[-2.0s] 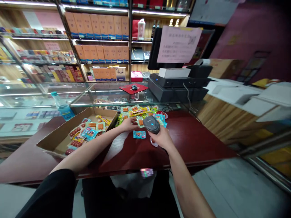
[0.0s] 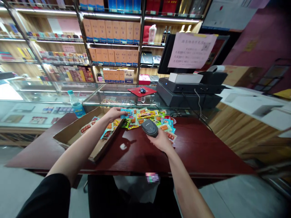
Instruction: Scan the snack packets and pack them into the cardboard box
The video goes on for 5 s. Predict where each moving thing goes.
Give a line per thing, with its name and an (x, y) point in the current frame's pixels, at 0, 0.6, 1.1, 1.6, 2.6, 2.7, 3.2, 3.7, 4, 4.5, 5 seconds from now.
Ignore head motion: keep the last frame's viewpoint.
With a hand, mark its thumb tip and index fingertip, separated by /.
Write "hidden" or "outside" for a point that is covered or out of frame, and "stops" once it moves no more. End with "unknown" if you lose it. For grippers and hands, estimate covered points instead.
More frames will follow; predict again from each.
handheld barcode scanner: (150, 128) (150, 126) (173, 128) (179, 130) (143, 128) (142, 128) (142, 128) (143, 126) (159, 129) (180, 135) (160, 131)
blue snack packet: (126, 113) (101, 139) stops
lime green snack packet: hidden hidden (159, 125) (161, 125) (131, 118) (130, 118) (125, 112) hidden hidden hidden hidden
red curved sausage packet: (167, 142) (167, 142) (167, 142) (167, 142) (167, 142) (167, 142) (167, 142) (167, 142) (167, 142) (168, 145) (142, 127)
left hand: (129, 113)/(127, 112) (125, 116)/(123, 115) (160, 129)/(160, 126) (159, 128)/(161, 128) (131, 121)/(129, 117) (130, 120)/(128, 117) (126, 114)/(123, 112) (125, 113)/(122, 112) (140, 126)/(140, 124) (168, 150)/(168, 141) (141, 130)/(139, 128)
right hand: (148, 134)/(148, 131) (148, 133)/(148, 130) (170, 134)/(171, 131) (176, 136)/(177, 133) (140, 135)/(141, 131) (140, 135)/(141, 131) (140, 135)/(141, 131) (141, 134)/(141, 130) (157, 136)/(157, 132) (177, 141)/(177, 137) (159, 139)/(158, 135)

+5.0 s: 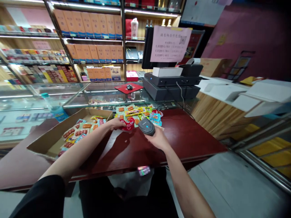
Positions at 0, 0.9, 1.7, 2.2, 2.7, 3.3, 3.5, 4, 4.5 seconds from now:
handheld barcode scanner: (146, 126) (138, 124) (131, 124) (142, 124) (168, 126) (162, 127) (150, 126) (132, 124) (131, 125)
red curved sausage packet: (129, 124) (126, 116) (93, 123) (83, 132) stops
yellow-backed mini sausage packet: (157, 128) (157, 128) (157, 128) (157, 128) (157, 129) (144, 129) (129, 124) (118, 113) (118, 113)
left hand: (129, 127)/(126, 125) (125, 120)/(123, 116) (89, 115)/(86, 113) (123, 117)/(119, 114) (155, 130)/(157, 127) (142, 132)/(143, 132) (131, 126)/(131, 122) (122, 115)/(119, 112) (122, 116)/(120, 113)
right hand: (145, 133)/(145, 129) (137, 131)/(137, 127) (129, 132)/(130, 128) (140, 131)/(140, 128) (165, 132)/(165, 129) (160, 133)/(160, 131) (148, 133)/(148, 128) (130, 132)/(131, 127) (130, 133)/(130, 130)

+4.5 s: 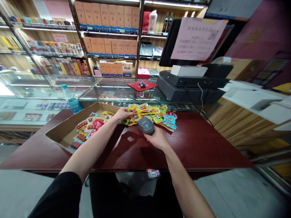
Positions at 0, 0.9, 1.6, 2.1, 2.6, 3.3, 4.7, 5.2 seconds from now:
handheld barcode scanner: (146, 125) (145, 124) (161, 124) (170, 126) (155, 129) (146, 127) (154, 125) (183, 130)
yellow-backed mini sausage packet: (133, 111) (104, 116) hidden hidden hidden hidden hidden hidden
small yellow snack packet: (149, 121) (149, 121) (149, 121) (152, 123) (137, 123) (136, 119) hidden hidden
left hand: (137, 114)/(135, 112) (107, 106)/(104, 102) (143, 117)/(142, 114) (154, 130)/(151, 122) (140, 125)/(138, 121) (135, 119)/(134, 115) (135, 113)/(132, 112) (167, 124)/(169, 120)
right hand: (144, 133)/(144, 130) (143, 132)/(143, 128) (159, 131)/(159, 125) (168, 131)/(168, 129) (154, 136)/(153, 129) (144, 134)/(144, 131) (153, 132)/(153, 127) (181, 136)/(180, 134)

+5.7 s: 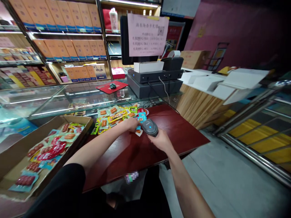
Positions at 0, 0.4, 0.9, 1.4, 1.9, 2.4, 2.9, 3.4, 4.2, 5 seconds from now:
handheld barcode scanner: (150, 127) (126, 131) (110, 134) (113, 135) (111, 136) (111, 135) (99, 136) (126, 129) (139, 131) (105, 137)
blue snack packet: (140, 121) (106, 129) (91, 131) (97, 128) (97, 127) (94, 122) (51, 164) (51, 164) (51, 164) hidden
small yellow snack packet: hidden hidden hidden hidden hidden hidden hidden hidden (121, 132) (90, 126)
left hand: (135, 132)/(139, 128) (114, 127)/(111, 128) (95, 132)/(95, 131) (96, 128)/(98, 128) (96, 129)/(92, 127) (89, 125)/(86, 123) (41, 130)/(41, 128) (111, 123)/(110, 121) (121, 135)/(124, 129) (86, 124)/(85, 123)
right hand: (148, 134)/(148, 131) (125, 139)/(125, 134) (108, 143)/(110, 136) (111, 143)/(113, 138) (110, 145)/(111, 139) (109, 144)/(111, 138) (97, 146)/(98, 139) (124, 137)/(126, 133) (138, 139)/(138, 134) (104, 146)/(105, 141)

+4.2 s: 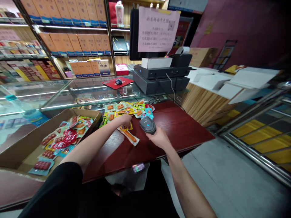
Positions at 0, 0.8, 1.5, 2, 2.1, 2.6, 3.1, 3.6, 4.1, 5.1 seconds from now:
handheld barcode scanner: (148, 125) (115, 129) (113, 129) (113, 128) (115, 127) (141, 126) (146, 129) (134, 127) (135, 126) (116, 123)
small yellow snack packet: (129, 126) (101, 119) (101, 119) hidden hidden hidden hidden hidden hidden hidden
long yellow sausage stick packet: (129, 136) hidden hidden hidden hidden (128, 134) (124, 128) (116, 120) (117, 120) (61, 135)
left hand: (129, 128)/(131, 123) (97, 116)/(96, 116) (97, 118)/(95, 116) (76, 108)/(74, 106) (82, 110)/(81, 108) (120, 132)/(125, 128) (121, 127)/(121, 129) (108, 124)/(111, 121) (107, 124)/(110, 121) unknown
right hand: (146, 132)/(147, 128) (115, 138)/(116, 133) (113, 138)/(114, 134) (112, 137)/(113, 133) (114, 136)/(115, 131) (138, 134)/(139, 129) (144, 136)/(145, 134) (132, 135)/(133, 130) (133, 134)/(134, 129) (115, 133)/(116, 127)

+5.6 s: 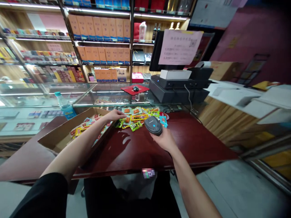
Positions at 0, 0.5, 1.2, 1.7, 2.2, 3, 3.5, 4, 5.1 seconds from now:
handheld barcode scanner: (153, 125) (164, 127) (146, 119) (136, 114) (135, 118) (140, 113) (144, 110) (153, 105) (135, 124)
lime green snack packet: (136, 126) (137, 125) (131, 111) (123, 109) (125, 112) (106, 110) (104, 113) (103, 116) hidden
long yellow sausage stick packet: hidden hidden hidden hidden hidden hidden (137, 116) (142, 116) (114, 121)
left hand: (127, 118)/(126, 118) (138, 126)/(139, 123) (130, 112)/(126, 111) (123, 109)/(120, 110) (124, 111)/(122, 111) (106, 106)/(103, 107) (123, 107)/(121, 107) (136, 121)/(137, 117) (105, 121)/(105, 120)
right hand: (151, 132)/(151, 127) (162, 134)/(161, 128) (144, 126)/(144, 123) (136, 120)/(135, 117) (136, 123)/(134, 118) (140, 120)/(139, 117) (143, 116)/(143, 114) (151, 111)/(151, 109) (138, 130)/(136, 127)

